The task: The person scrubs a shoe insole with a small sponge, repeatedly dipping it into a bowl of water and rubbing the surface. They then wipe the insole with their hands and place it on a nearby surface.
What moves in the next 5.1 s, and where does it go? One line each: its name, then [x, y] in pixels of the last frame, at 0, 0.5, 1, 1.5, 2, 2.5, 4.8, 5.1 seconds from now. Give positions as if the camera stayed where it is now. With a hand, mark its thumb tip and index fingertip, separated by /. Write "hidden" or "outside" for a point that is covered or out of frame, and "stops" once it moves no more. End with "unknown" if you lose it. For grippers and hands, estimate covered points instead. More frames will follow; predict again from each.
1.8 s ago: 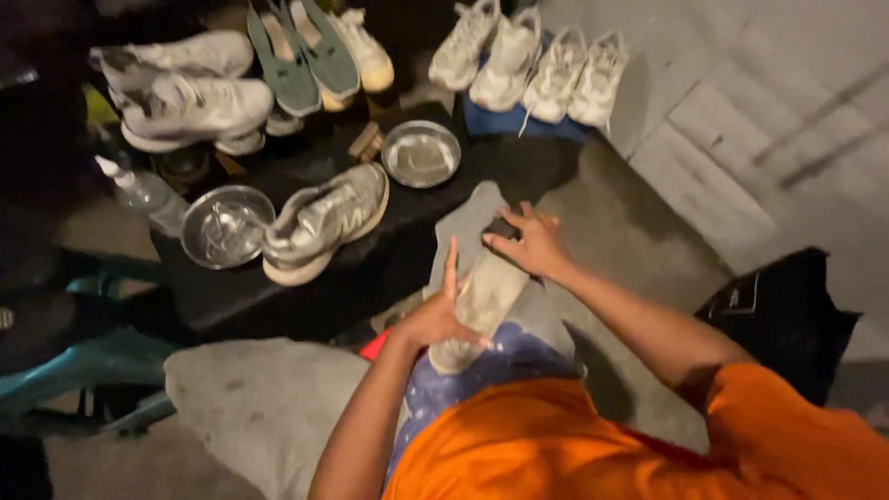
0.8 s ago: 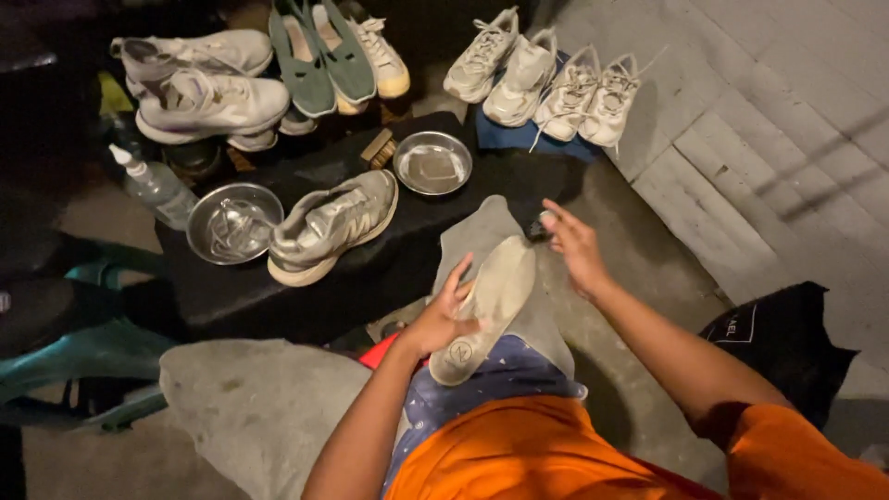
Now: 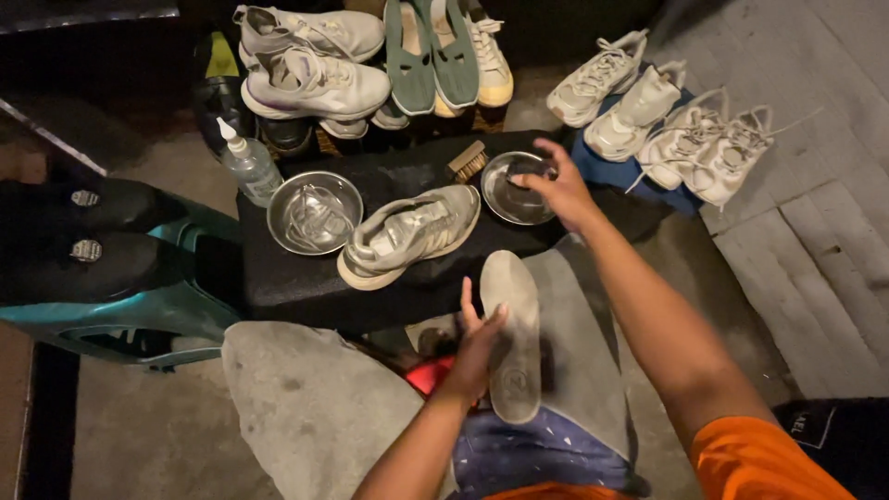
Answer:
beige shoe insole: [513, 336] [528, 340] [532, 340] [539, 341] [540, 340] [537, 343] [541, 357] [547, 345]
grey cloth towel: [569, 340] [569, 340] [569, 340] [569, 340] [569, 340] [569, 340] [563, 298] [604, 316]
left hand: [504, 305]/[465, 276] [536, 314]/[494, 280] [522, 320]/[503, 278] [522, 314]/[511, 276] [538, 325]/[527, 278] [537, 323]/[547, 293] [507, 314]/[508, 276] [490, 305]/[511, 274]
right hand: [514, 181]/[533, 140] [508, 215]/[514, 137] [524, 202]/[531, 167] [565, 324]/[570, 281] [556, 326]/[572, 283] [574, 332]/[574, 295] [574, 280]/[607, 228] [654, 288]/[693, 262]

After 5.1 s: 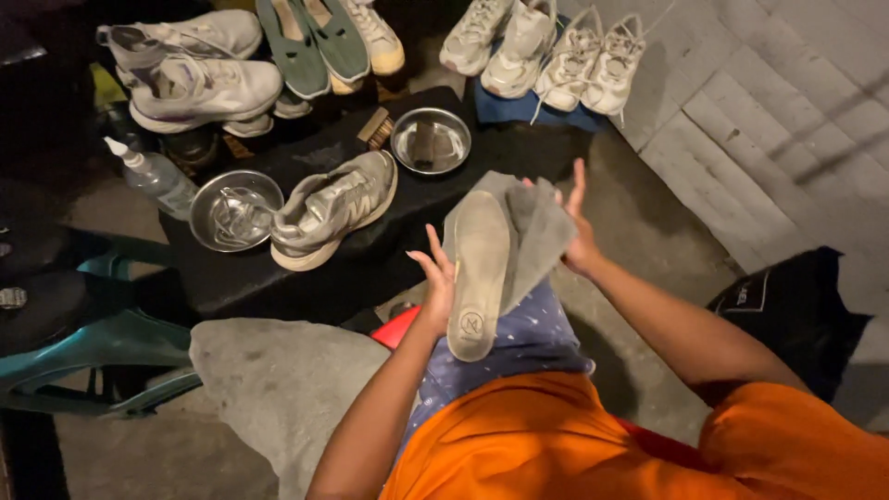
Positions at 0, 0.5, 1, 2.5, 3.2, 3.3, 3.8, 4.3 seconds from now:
beige shoe insole: [478, 274] [487, 284] [481, 283] [476, 273] [475, 272] [473, 268] [468, 265] [442, 253]
grey cloth towel: [528, 236] [505, 225] [491, 226] [527, 253] [508, 256] stops
left hand: [414, 249]/[432, 220] [439, 247]/[440, 220] [426, 247]/[437, 219] [410, 252]/[427, 225] [408, 254]/[428, 224] [408, 254]/[428, 222] [396, 253]/[421, 220] [381, 253]/[377, 208]
right hand: [560, 197]/[588, 164] [471, 205]/[496, 170] [501, 171]/[524, 157] [542, 195]/[561, 197] [572, 259]/[585, 236] [551, 287]/[563, 256] [553, 305]/[556, 269] [485, 259]/[491, 205]

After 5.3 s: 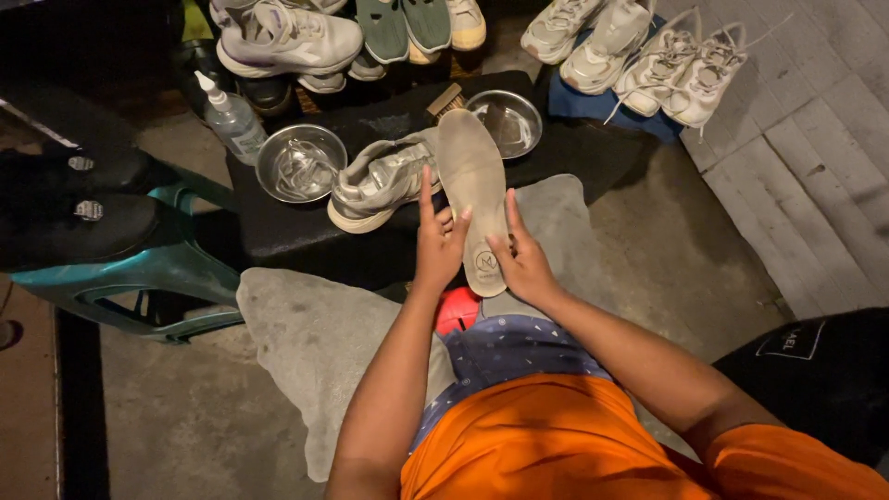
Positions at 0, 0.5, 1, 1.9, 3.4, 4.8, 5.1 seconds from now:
beige shoe insole: [475, 201] [462, 194] [481, 178] [469, 172] [473, 170] [346, 25] outside
left hand: [463, 212]/[421, 170] [445, 210]/[389, 182] [469, 214]/[406, 180] [466, 214]/[435, 173] [488, 235]/[441, 171] [399, 86]/[349, 25] outside
right hand: [496, 238]/[513, 187] [478, 269]/[520, 194] [488, 256]/[533, 194] [484, 249]/[532, 194] [496, 272]/[547, 184] [405, 127]/[414, 54] outside

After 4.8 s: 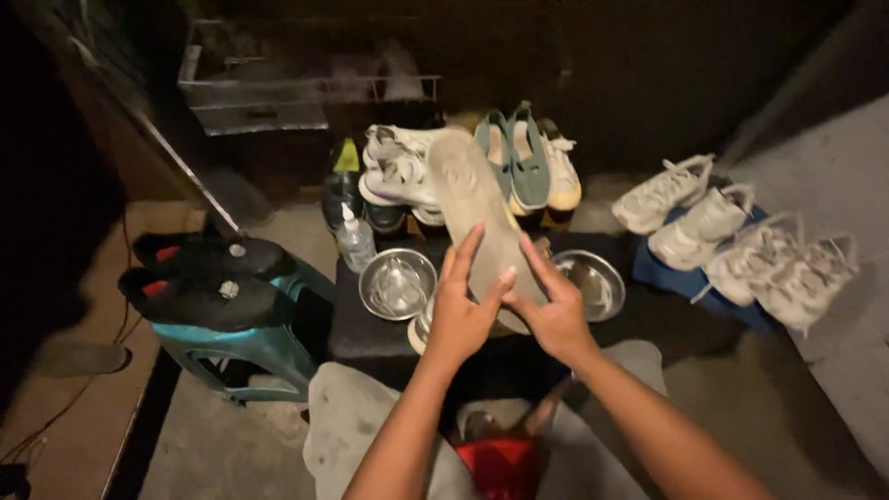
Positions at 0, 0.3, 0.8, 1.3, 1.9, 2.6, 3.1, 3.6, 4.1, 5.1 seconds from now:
beige shoe insole: [479, 226] [442, 69] outside outside outside hidden hidden hidden hidden hidden
grey unlaced sneaker: [422, 331] [422, 331] [422, 331] [422, 331] [422, 331] [422, 331] [486, 317] [501, 317] [509, 323] [581, 380]
left hand: [509, 274]/[481, 222] [453, 143]/[439, 101] [429, 23]/outside [428, 3]/outside [465, 192]/[447, 162] [484, 324]/[469, 304] [497, 312]/[486, 302] [505, 306]/[502, 298] [496, 322]/[503, 281] [573, 398]/[552, 333]
right hand: [504, 297]/[524, 241] [470, 155]/[488, 91] [433, 12]/outside [441, 15]/outside [472, 210]/[484, 167] [484, 370]/[513, 308] [495, 364]/[539, 307] [500, 357]/[550, 303] [498, 363]/[552, 304] [553, 340]/[637, 320]

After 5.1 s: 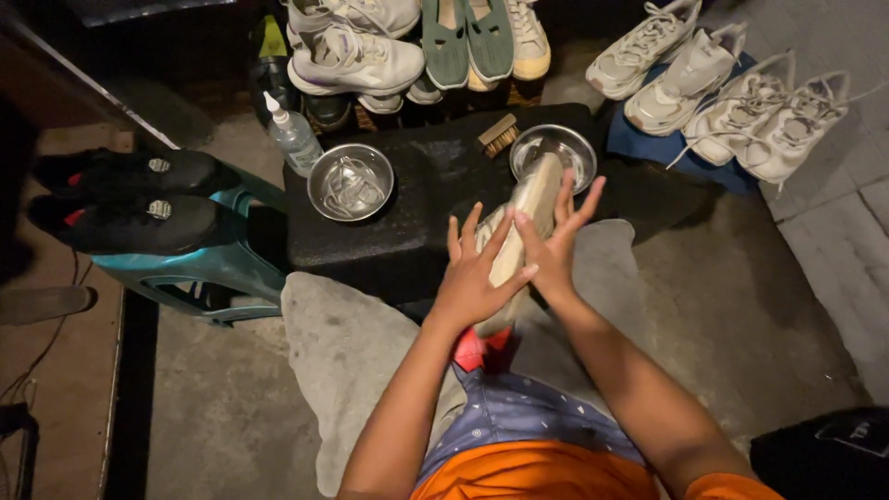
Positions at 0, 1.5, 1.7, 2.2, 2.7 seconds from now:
grey unlaced sneaker: [517, 243] [474, 247] [474, 245] [413, 218] [366, 227]
left hand: [534, 273]/[511, 210] [474, 267]/[458, 224] [470, 267]/[456, 226] [418, 237]/[392, 201] [382, 246]/[346, 212]
right hand: [514, 219]/[602, 185] [480, 265]/[487, 221] [479, 266]/[487, 223] [444, 310]/[468, 262] [378, 348]/[375, 300]

